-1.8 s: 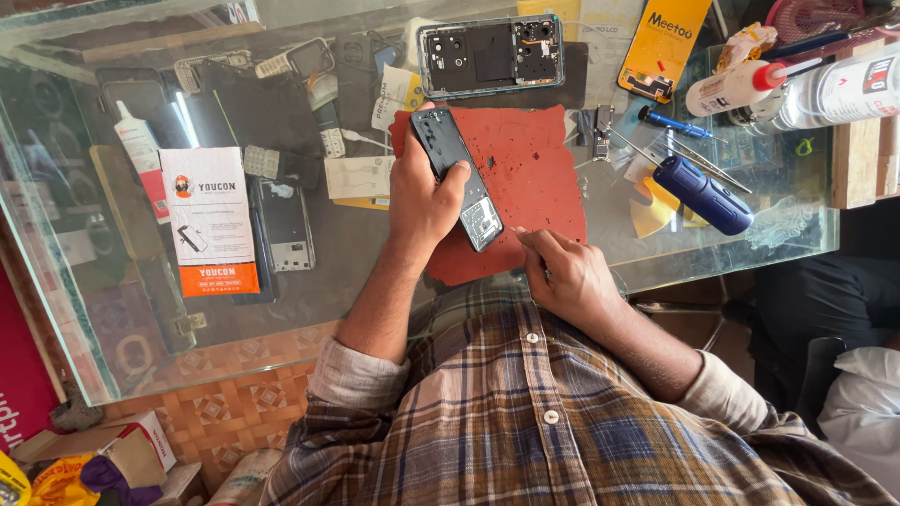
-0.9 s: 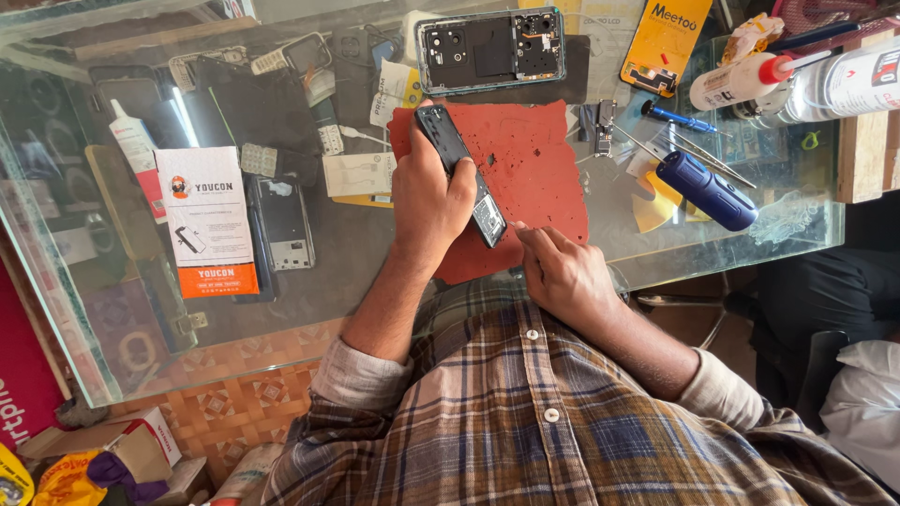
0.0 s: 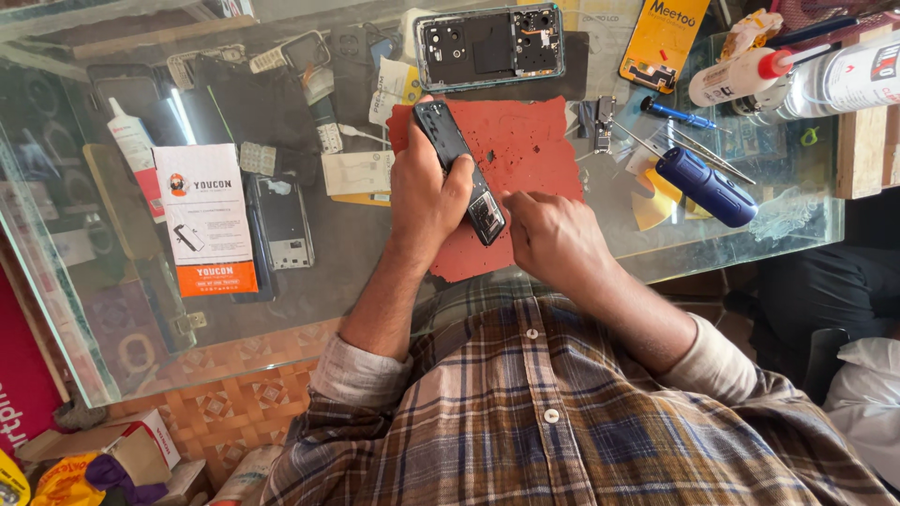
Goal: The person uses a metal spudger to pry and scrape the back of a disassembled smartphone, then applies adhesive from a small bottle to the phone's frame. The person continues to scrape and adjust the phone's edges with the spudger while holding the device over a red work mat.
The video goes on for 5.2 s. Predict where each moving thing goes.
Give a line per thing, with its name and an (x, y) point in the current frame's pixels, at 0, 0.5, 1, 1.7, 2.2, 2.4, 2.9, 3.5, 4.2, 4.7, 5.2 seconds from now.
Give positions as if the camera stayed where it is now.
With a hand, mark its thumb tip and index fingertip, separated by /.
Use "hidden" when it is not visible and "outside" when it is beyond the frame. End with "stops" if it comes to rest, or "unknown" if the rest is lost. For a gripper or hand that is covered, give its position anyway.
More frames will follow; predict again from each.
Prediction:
metal tweezers: hidden hidden hidden hidden (518, 215) (529, 237) (502, 160) (487, 135) (489, 136) hidden hidden
right hand: (516, 215)/(511, 209) (472, 127)/(466, 119) (467, 129)/(455, 112) (527, 225)/(520, 221) (518, 225)/(507, 210) (532, 248)/(522, 231) (497, 163)/(498, 146) (477, 130)/(477, 117) (481, 130)/(480, 118) (488, 147)/(480, 123) (495, 154)/(488, 141)

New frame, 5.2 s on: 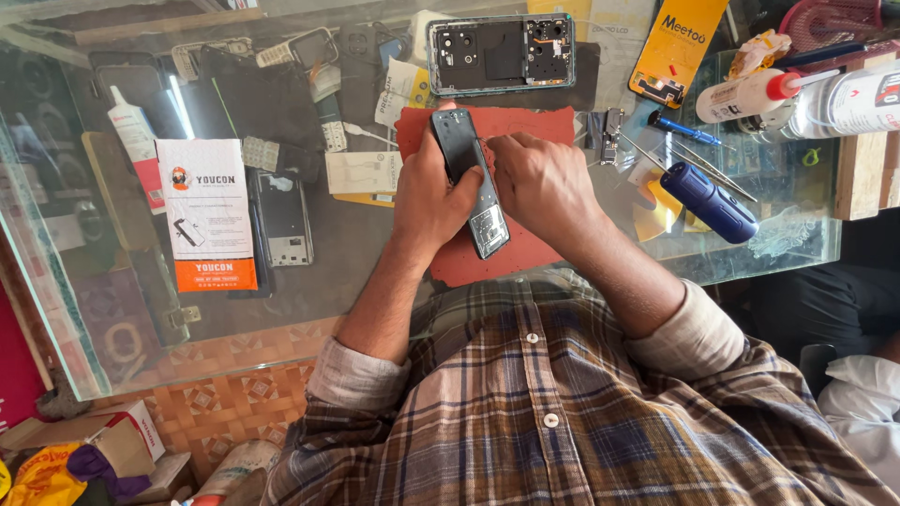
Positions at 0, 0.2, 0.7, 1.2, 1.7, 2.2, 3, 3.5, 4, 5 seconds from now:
dark phone display frame: (470, 181) (469, 181) (468, 182) (466, 182) (466, 182) (467, 181) (467, 179) (467, 180) (467, 180) (457, 169)
metal tweezers: hidden hidden hidden (541, 261) (540, 261) (533, 251) hidden hidden hidden (586, 180)
left hand: (474, 171)/(445, 103) (471, 170)/(445, 103) (471, 168)/(447, 103) (472, 166)/(445, 101) (471, 168)/(446, 101) (471, 166)/(446, 101) (472, 163)/(445, 97) (472, 166)/(447, 99) (471, 166)/(448, 102) (464, 149)/(430, 95)
right hand: (500, 161)/(494, 146) (492, 140)/(484, 121) (532, 243)/(519, 225) (534, 259)/(533, 249) (534, 259)/(532, 248) (529, 262)/(523, 238) (506, 185)/(495, 161) (487, 137)/(480, 122) (490, 141)/(480, 124) (717, 142)/(809, 111)

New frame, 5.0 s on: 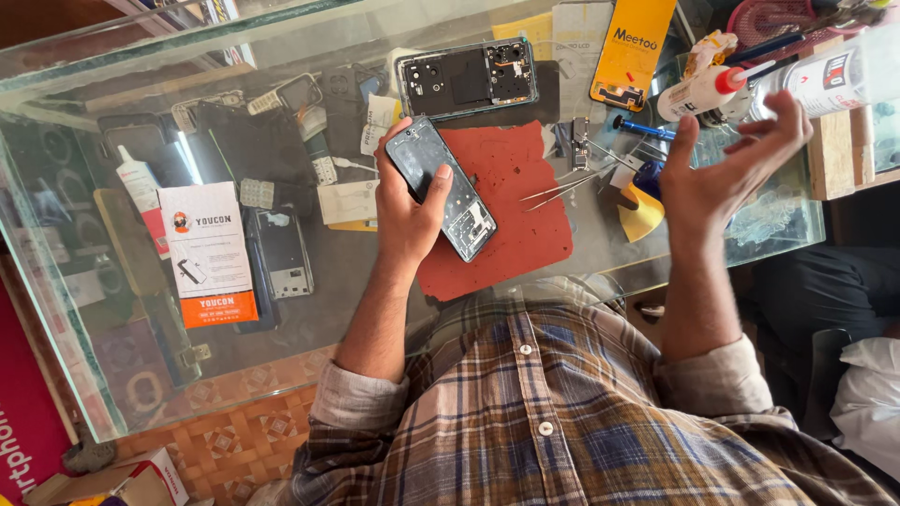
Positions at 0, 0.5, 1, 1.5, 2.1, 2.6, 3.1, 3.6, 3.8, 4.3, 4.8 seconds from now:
small white squeeze bottle with red cap: (700, 93) (656, 134) (524, 168) (522, 165) (536, 184) (543, 197) (559, 263) (550, 276) (550, 279) (563, 264) (560, 264)
left hand: (445, 169)/(408, 123) (451, 170)/(418, 120) (457, 171)/(430, 126) (457, 172)/(432, 125) (457, 172)/(432, 125) (455, 172)/(431, 125) (453, 172)/(430, 127) (452, 172)/(427, 129) stops
right hand: (689, 138)/(769, 101) (641, 145)/(680, 105) (513, 186)/(531, 138) (510, 179)/(529, 133) (526, 197)/(541, 154) (532, 210)/(547, 170) (552, 275)/(559, 236) (544, 289)/(550, 250) (544, 293)/(549, 253) (553, 278)/(563, 240) (552, 276)/(560, 237)

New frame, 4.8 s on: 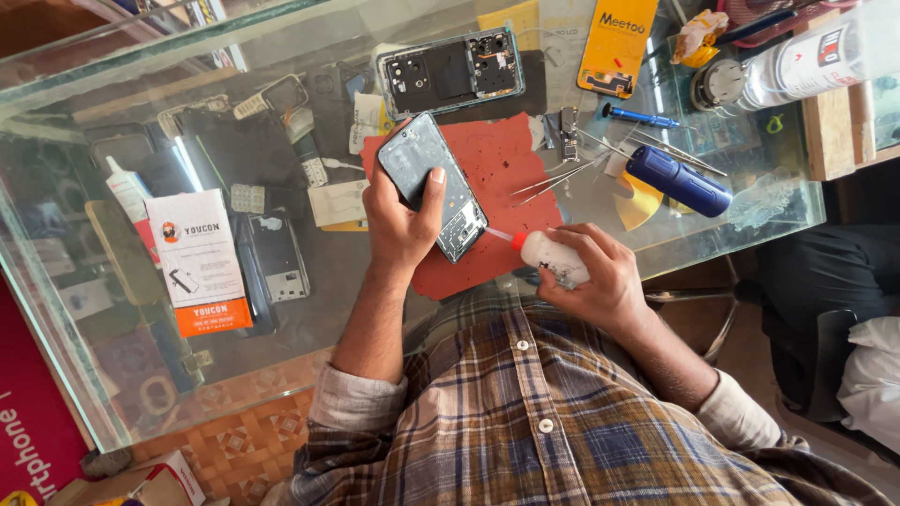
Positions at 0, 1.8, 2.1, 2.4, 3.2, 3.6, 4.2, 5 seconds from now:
dark phone display frame: (433, 186) (431, 187) (421, 183) (414, 201) (432, 217) (433, 218) stops
small white squeeze bottle with red cap: (553, 257) (689, 73) stops
blue-handled metal spudger: hidden hidden hidden (550, 212) (544, 178) (505, 184) (509, 207) (495, 188)
left hand: (435, 170)/(408, 127) (434, 169)/(406, 131) (419, 169)/(383, 133) (413, 201)/(360, 173) (455, 238)/(386, 178) (466, 240)/(395, 178) (478, 249)/(410, 180) (477, 250)/(410, 182)

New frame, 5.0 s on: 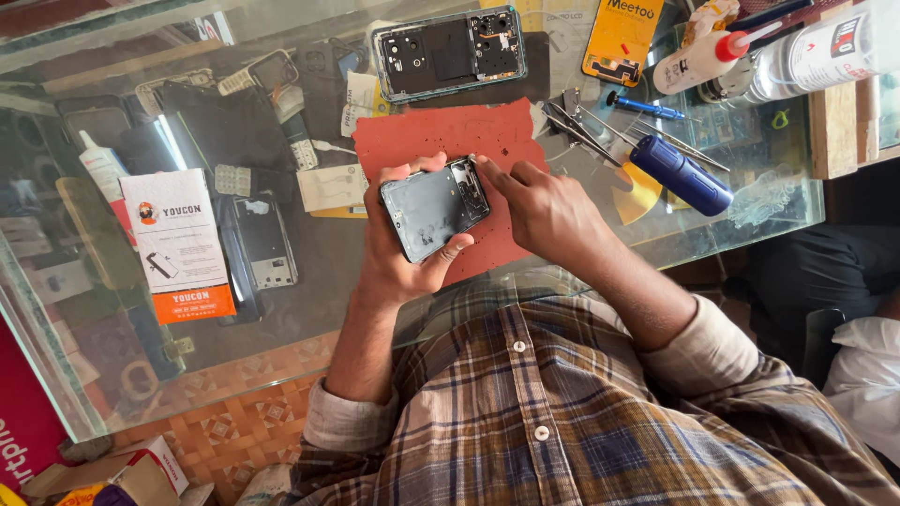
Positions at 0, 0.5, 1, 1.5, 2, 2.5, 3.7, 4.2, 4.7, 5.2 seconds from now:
dark phone display frame: (435, 209) (438, 214) (415, 191) (410, 174) (409, 166) (410, 166) (436, 186) stops
blue-handled metal spudger: (492, 177) (506, 212) (497, 217) (495, 218) (467, 179) (508, 219) (500, 219) (492, 203) (500, 208) (445, 133)
left hand: (473, 240)/(405, 168) (478, 251)/(411, 179) (423, 203)/(341, 140) (402, 153)/(370, 113) (398, 138)/(360, 103) (401, 138)/(366, 105) (428, 159)/(402, 118) (431, 156)/(407, 117) stops
right hand: (516, 205)/(483, 160) (526, 237)/(493, 190) (516, 233)/(481, 194) (516, 242)/(482, 203) (491, 199)/(455, 166) (528, 247)/(485, 203) (529, 247)/(491, 204) (515, 231)/(481, 187) (519, 230)/(483, 190) (465, 158)/(432, 111)

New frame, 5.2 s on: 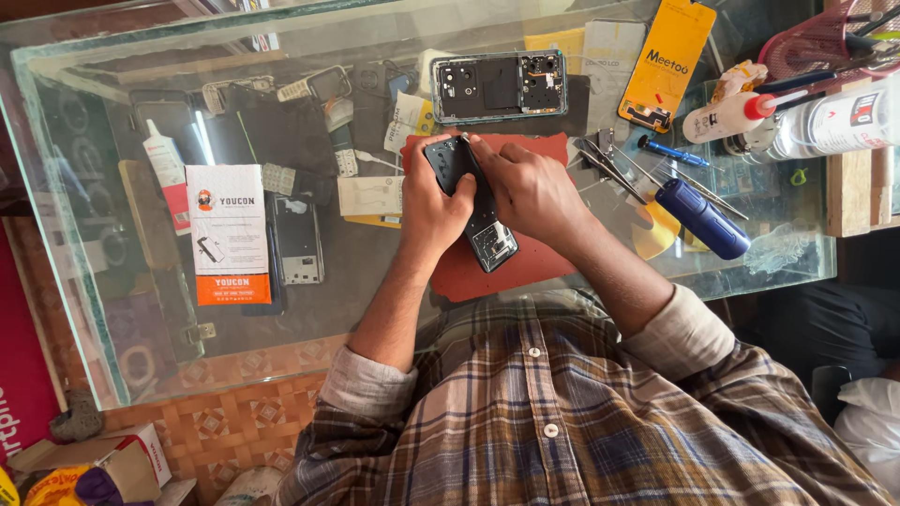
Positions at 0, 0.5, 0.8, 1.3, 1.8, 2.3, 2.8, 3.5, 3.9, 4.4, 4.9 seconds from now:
dark phone display frame: (470, 202) (469, 203) (468, 204) (467, 203) (468, 204) (467, 205) (467, 204) (479, 220) stops
blue-handled metal spudger: (481, 156) (479, 153) (471, 154) (486, 158) (485, 159) (486, 161) (526, 241) (505, 165) (511, 168) (504, 168) (513, 181)
left hand: (466, 175)/(448, 134) (465, 176)/(447, 135) (463, 174)/(446, 134) (463, 175)/(443, 136) (464, 175)/(446, 135) (464, 176)/(446, 135) (462, 176)/(444, 138) (484, 192)/(471, 149) (484, 192)/(472, 157) stops
right hand: (497, 181)/(472, 135) (493, 182)/(472, 134) (492, 185)/(467, 137) (500, 182)/(476, 138) (498, 183)/(474, 140) (506, 188)/(481, 150) (552, 264)/(519, 229) (517, 185)/(502, 150) (518, 191)/(505, 156) (515, 193)/(503, 157) (525, 201)/(508, 171)

